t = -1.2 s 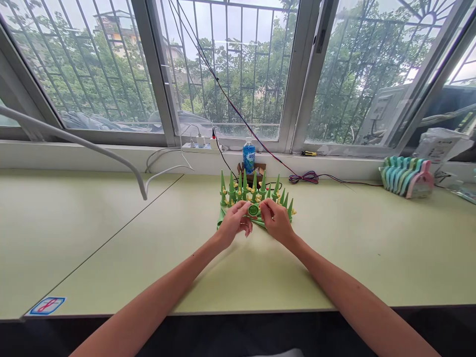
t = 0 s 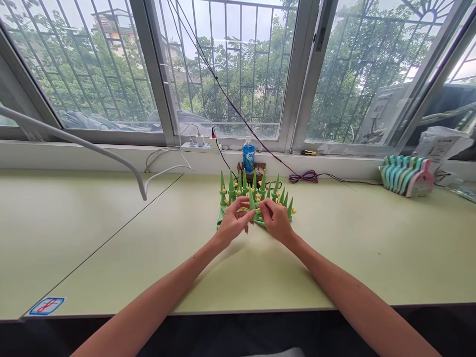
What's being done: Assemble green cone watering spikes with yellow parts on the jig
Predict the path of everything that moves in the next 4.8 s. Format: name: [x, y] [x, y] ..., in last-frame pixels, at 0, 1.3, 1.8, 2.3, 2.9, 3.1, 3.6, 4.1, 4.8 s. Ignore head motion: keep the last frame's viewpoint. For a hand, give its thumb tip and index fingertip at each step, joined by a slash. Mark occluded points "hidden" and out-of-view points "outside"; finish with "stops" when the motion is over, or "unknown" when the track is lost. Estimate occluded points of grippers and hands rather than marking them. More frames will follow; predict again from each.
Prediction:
left hand: [258, 211]/[253, 203] [248, 201]/[248, 206] [250, 202]/[250, 212] [252, 204]/[251, 208] [256, 208]/[251, 203] [257, 210]/[251, 203] stops

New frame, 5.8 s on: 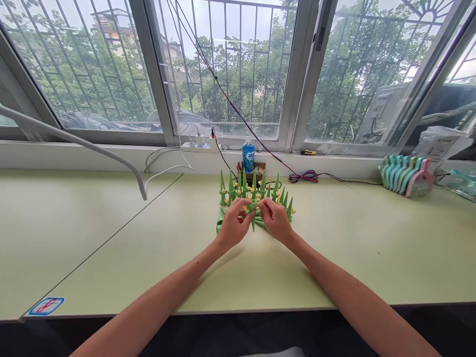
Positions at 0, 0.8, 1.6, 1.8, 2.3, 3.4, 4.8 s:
green cone watering spike: [253, 211] [254, 210] [250, 209] [251, 209] [254, 211] [255, 202] [256, 214]
left hand: [255, 212]/[254, 207] [244, 198]/[244, 202] [248, 200]/[250, 214] [249, 200]/[250, 211] [254, 206]/[254, 205] [252, 209]/[255, 209] [259, 213]/[252, 206]

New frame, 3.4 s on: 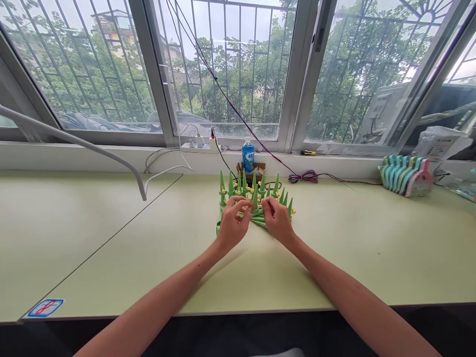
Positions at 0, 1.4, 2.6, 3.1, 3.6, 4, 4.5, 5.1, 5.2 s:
green cone watering spike: [255, 202] [256, 214] [254, 209] [253, 208] [251, 211] [253, 211] [250, 206] stops
left hand: [252, 209]/[255, 209] [259, 213]/[252, 207] [256, 215]/[255, 212] [244, 199]/[246, 205] [249, 200]/[251, 212] [253, 203]/[251, 208] [259, 211]/[250, 199] [259, 213]/[244, 188] [259, 214]/[245, 190]

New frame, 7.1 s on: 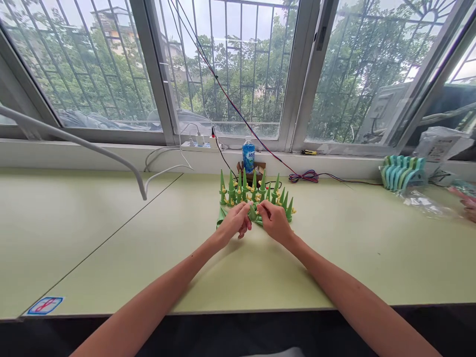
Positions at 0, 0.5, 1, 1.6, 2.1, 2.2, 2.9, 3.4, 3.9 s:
left hand: [253, 203]/[252, 214] [258, 208]/[256, 208] [261, 216]/[254, 203] [262, 219]/[254, 205] [261, 218]/[253, 206] [260, 216]/[253, 207] [252, 206]/[252, 215] [254, 205]/[252, 205] [247, 199]/[249, 212]

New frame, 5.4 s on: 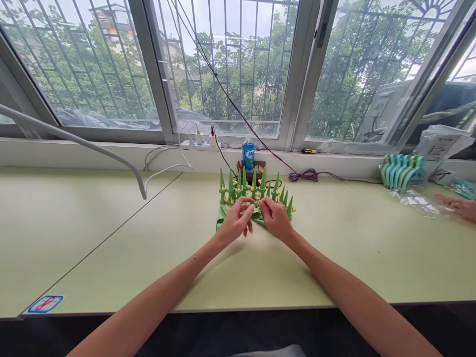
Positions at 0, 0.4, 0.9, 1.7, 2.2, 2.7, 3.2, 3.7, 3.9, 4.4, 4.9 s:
left hand: [255, 206]/[255, 204] [259, 211]/[255, 200] [259, 212]/[249, 189] [259, 212]/[254, 204] [256, 216]/[254, 208] [245, 199]/[246, 206] [250, 204]/[248, 213] [252, 206]/[252, 216] [253, 204]/[252, 213] [255, 204]/[253, 211] [256, 206]/[252, 205]

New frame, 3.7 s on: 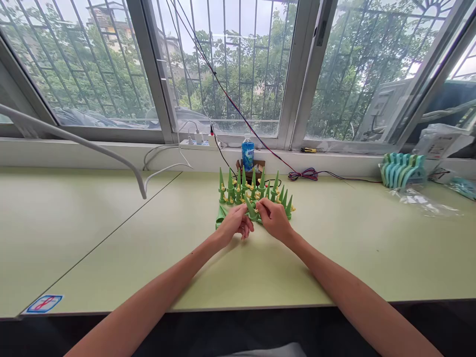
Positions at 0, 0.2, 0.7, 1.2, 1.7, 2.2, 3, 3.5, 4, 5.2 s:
left hand: [251, 205]/[251, 215] [252, 203]/[251, 212] [254, 203]/[253, 211] [255, 205]/[251, 205] [257, 207]/[251, 204] [259, 212]/[251, 206] stops

